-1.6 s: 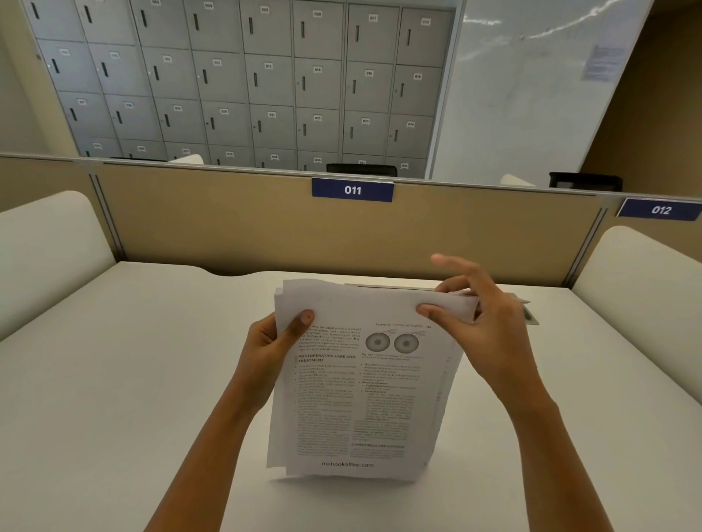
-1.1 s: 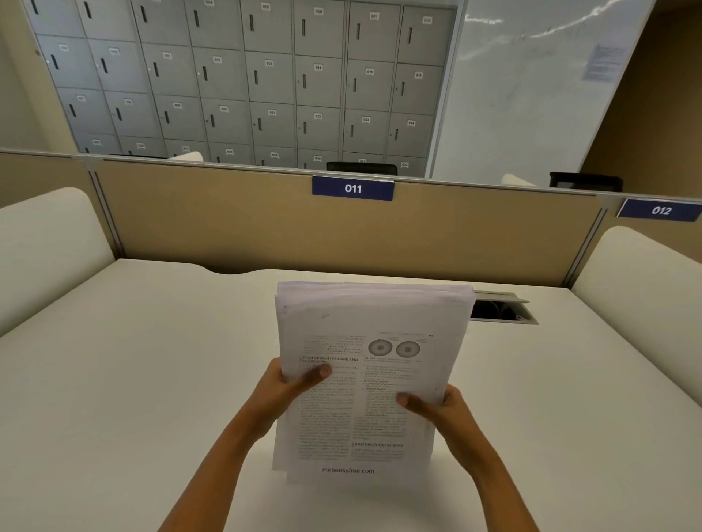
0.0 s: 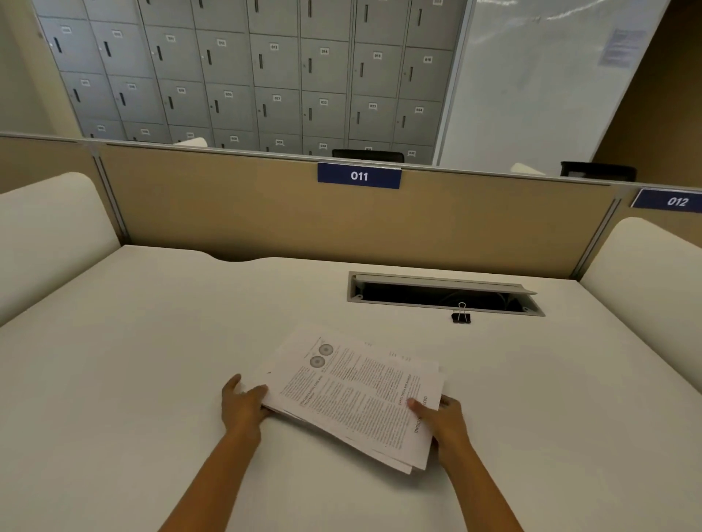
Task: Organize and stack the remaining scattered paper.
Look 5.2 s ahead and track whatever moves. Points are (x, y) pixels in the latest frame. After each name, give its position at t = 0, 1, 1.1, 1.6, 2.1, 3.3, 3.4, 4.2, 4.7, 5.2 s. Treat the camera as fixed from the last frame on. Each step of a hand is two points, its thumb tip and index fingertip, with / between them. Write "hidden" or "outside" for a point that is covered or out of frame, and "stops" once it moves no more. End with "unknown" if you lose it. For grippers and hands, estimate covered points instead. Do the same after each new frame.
stack of printed papers: (353, 395) (356, 389) (356, 387) (369, 360) (367, 353) (356, 329) stops
left hand: (266, 389)/(244, 374) (261, 374)/(262, 405) (259, 369)/(263, 398) (298, 354)/(292, 344) (314, 352)/(311, 325) (276, 313)/(270, 310) (271, 309)/(268, 308) (248, 304)/(256, 293) (261, 300)/(263, 296) (262, 303)/(251, 288)
right hand: (404, 404)/(418, 396) (425, 387)/(439, 371) (425, 389)/(447, 373) (421, 376)/(428, 366) (420, 374)/(426, 356) (386, 383)/(396, 372) (385, 382)/(396, 371) (382, 383)/(393, 377) (388, 392)/(393, 380) (384, 387)/(391, 378)

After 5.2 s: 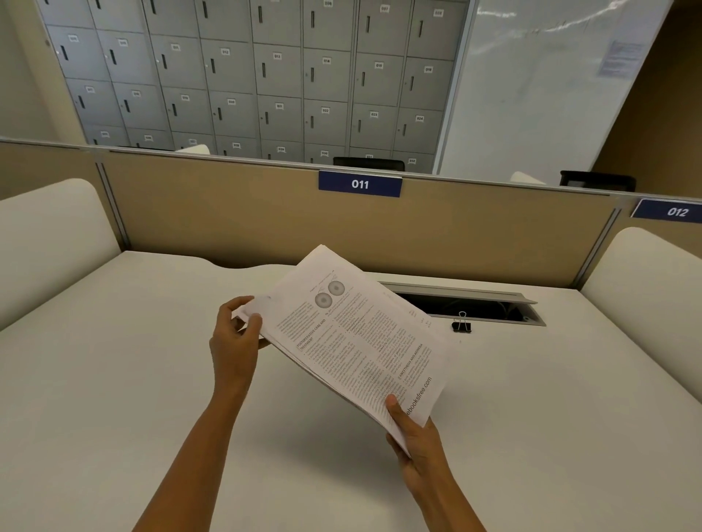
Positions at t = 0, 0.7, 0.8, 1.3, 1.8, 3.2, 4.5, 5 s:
stack of printed papers: (353, 340) (341, 361) (332, 375) (333, 416) (335, 417) (335, 412) (366, 352) (354, 344)
left hand: (261, 312)/(250, 296) (311, 360)/(302, 342) (301, 371)/(300, 353) (291, 392)/(277, 379) (295, 393)/(284, 382) (291, 395)/(298, 384) (333, 364)/(332, 354) (327, 351)/(325, 341)
right hand: (383, 399)/(390, 388) (370, 411)/(389, 394) (393, 406)/(410, 392) (400, 415)/(396, 397) (386, 424)/(392, 402) (389, 416)/(392, 405) (381, 411)/(386, 388) (384, 399)/(385, 378)

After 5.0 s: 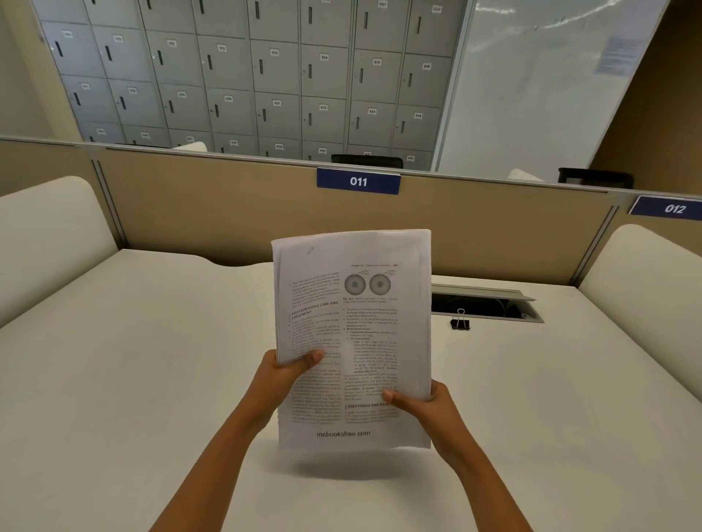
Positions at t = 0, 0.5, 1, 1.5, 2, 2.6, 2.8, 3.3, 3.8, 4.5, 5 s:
stack of printed papers: (353, 342) (349, 353) (339, 324) (372, 354) (370, 359) (375, 357) (380, 353) (365, 349) (339, 357) (353, 389) (345, 387)
left hand: (326, 349)/(324, 338) (322, 348)/(322, 345) (320, 344)/(312, 334) (306, 347)/(300, 337) (311, 361)/(306, 344) (318, 366)/(315, 356) (301, 359)/(299, 359) (295, 327)/(306, 329) (286, 323)/(294, 323) (305, 331)/(310, 332) (298, 312)/(301, 321)
right hand: (383, 397)/(384, 375) (388, 392)/(395, 371) (367, 381)/(376, 358) (420, 391)/(422, 367) (417, 390)/(426, 373) (415, 398)/(420, 381) (421, 409)/(422, 389) (360, 404)/(377, 401) (357, 415)/(377, 399) (387, 378)/(386, 362) (376, 375)/(377, 362)

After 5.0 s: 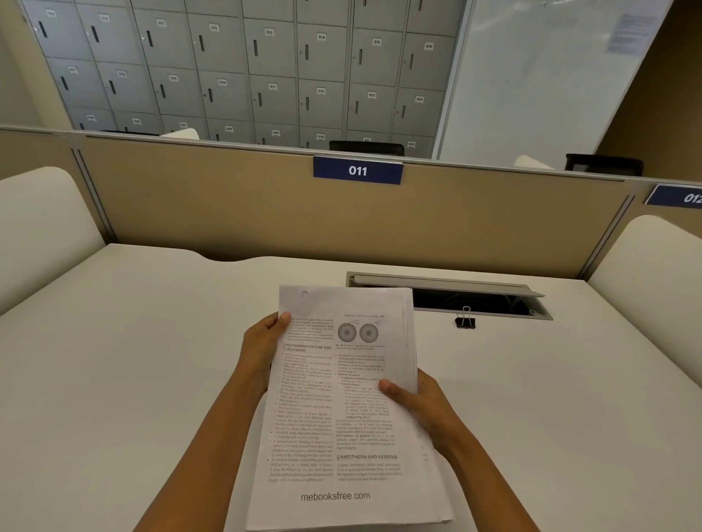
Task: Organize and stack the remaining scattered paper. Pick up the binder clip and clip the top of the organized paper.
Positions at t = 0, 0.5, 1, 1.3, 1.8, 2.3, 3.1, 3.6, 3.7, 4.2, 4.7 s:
stack of printed papers: (344, 397) (337, 385) (339, 378) (341, 381) (340, 404) (335, 417) (335, 426) (340, 385) (333, 371) (319, 311) (304, 307)
black binder clip: (465, 321) (465, 321) (465, 325) (460, 306) (412, 272) (331, 302) (324, 309) (266, 270) (252, 263) (280, 250) (276, 255)
left hand: (293, 316)/(297, 325) (292, 311)/(299, 317) (296, 307)/(304, 312) (296, 308)/(303, 311) (298, 318)/(305, 321) (303, 324)/(313, 320) (308, 329)/(316, 321) (266, 299)/(281, 301) (255, 292)/(270, 298) (265, 331)/(272, 328) (253, 327)/(251, 319)
right hand: (378, 385)/(378, 369) (455, 315)/(463, 305) (464, 313)/(463, 311) (463, 301)/(466, 302) (422, 274)/(425, 270) (338, 307)/(337, 281) (328, 311)/(327, 277) (380, 351)/(395, 320) (374, 384)/(379, 357) (355, 346)/(363, 337) (337, 328)/(351, 312)

